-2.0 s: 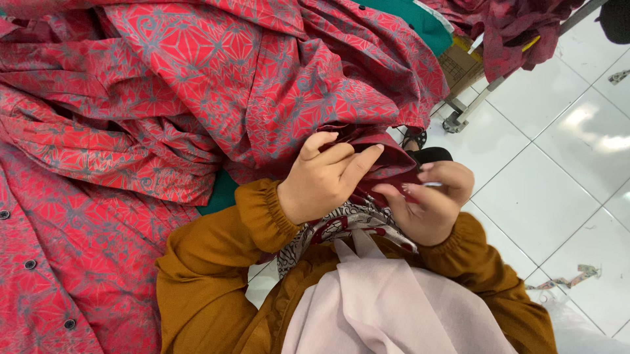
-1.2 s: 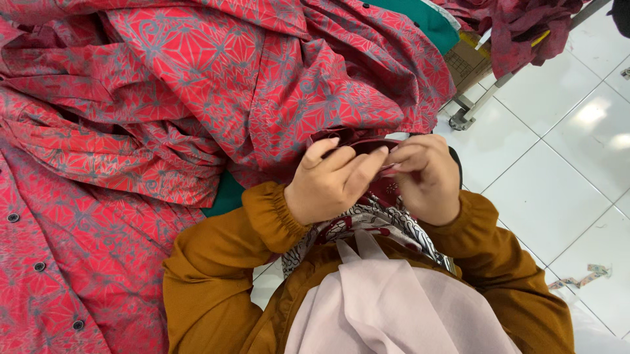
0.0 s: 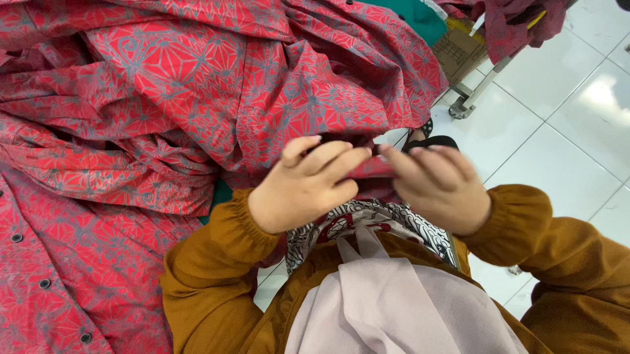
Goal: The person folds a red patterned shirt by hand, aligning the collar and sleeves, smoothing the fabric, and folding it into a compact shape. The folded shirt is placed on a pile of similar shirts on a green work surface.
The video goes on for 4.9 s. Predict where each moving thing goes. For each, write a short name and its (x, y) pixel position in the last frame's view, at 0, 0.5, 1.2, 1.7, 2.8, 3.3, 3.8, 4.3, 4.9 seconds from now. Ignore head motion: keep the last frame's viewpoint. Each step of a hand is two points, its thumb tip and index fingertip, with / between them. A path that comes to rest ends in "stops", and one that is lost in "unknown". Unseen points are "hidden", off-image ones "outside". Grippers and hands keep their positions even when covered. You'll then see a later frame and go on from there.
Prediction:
red shirt with grey geometric pattern: (295, 98) (292, 97) (295, 106) (284, 97) (289, 86) stops
left hand: (346, 189)/(341, 189) (341, 156)/(331, 152) (306, 130)/(307, 120) (305, 159)/(313, 88) (316, 146)/(303, 135) (328, 155)/(321, 149) (323, 146)/(321, 134) (322, 148)/(321, 139) (337, 168)/(339, 143)
right hand: (408, 182)/(406, 180) (397, 189)/(422, 210) (360, 227)/(360, 219) (374, 97)/(340, 96) (300, 198)/(295, 190) (350, 134)/(362, 132) (340, 149)/(349, 146) (340, 153)/(343, 155) (354, 141)/(346, 136)

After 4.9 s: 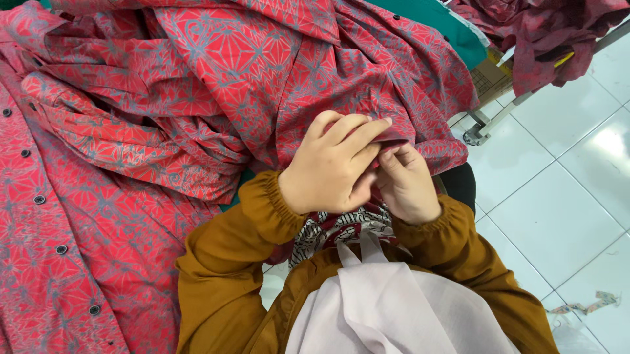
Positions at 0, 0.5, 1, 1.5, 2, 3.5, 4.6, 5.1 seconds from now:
red shirt with grey geometric pattern: (334, 87) (331, 88) (331, 88) (330, 88) (332, 91) (330, 93) (322, 90) (309, 115)
left hand: (370, 172)/(376, 148) (361, 162)/(363, 154) (358, 172)/(360, 159) (363, 170)/(360, 160) (353, 192)/(350, 171) (360, 163)/(361, 157) (360, 208)/(356, 188) (295, 216)/(302, 223)
right hand: (386, 148)/(379, 142) (379, 166)/(374, 162) (380, 166)/(376, 163) (370, 172)/(379, 156) (389, 189)/(390, 168) (377, 165)/(379, 164) (369, 198)/(367, 179) (360, 252)/(358, 239)

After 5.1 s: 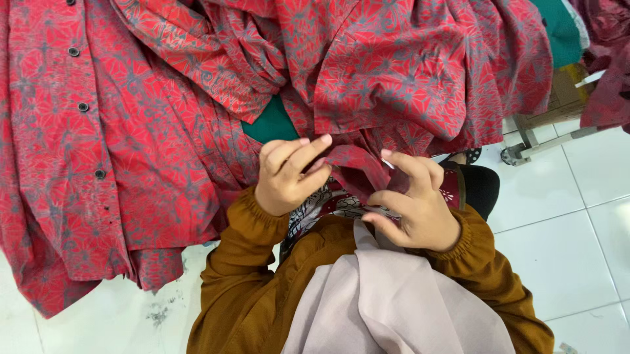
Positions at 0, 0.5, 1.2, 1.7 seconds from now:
left hand: (322, 157)/(328, 165) (329, 175)/(334, 188) (332, 177)/(338, 190) (334, 198)/(336, 191)
right hand: (370, 217)/(375, 203) (355, 181)/(346, 177) (357, 183)/(353, 183) (397, 190)/(398, 192)

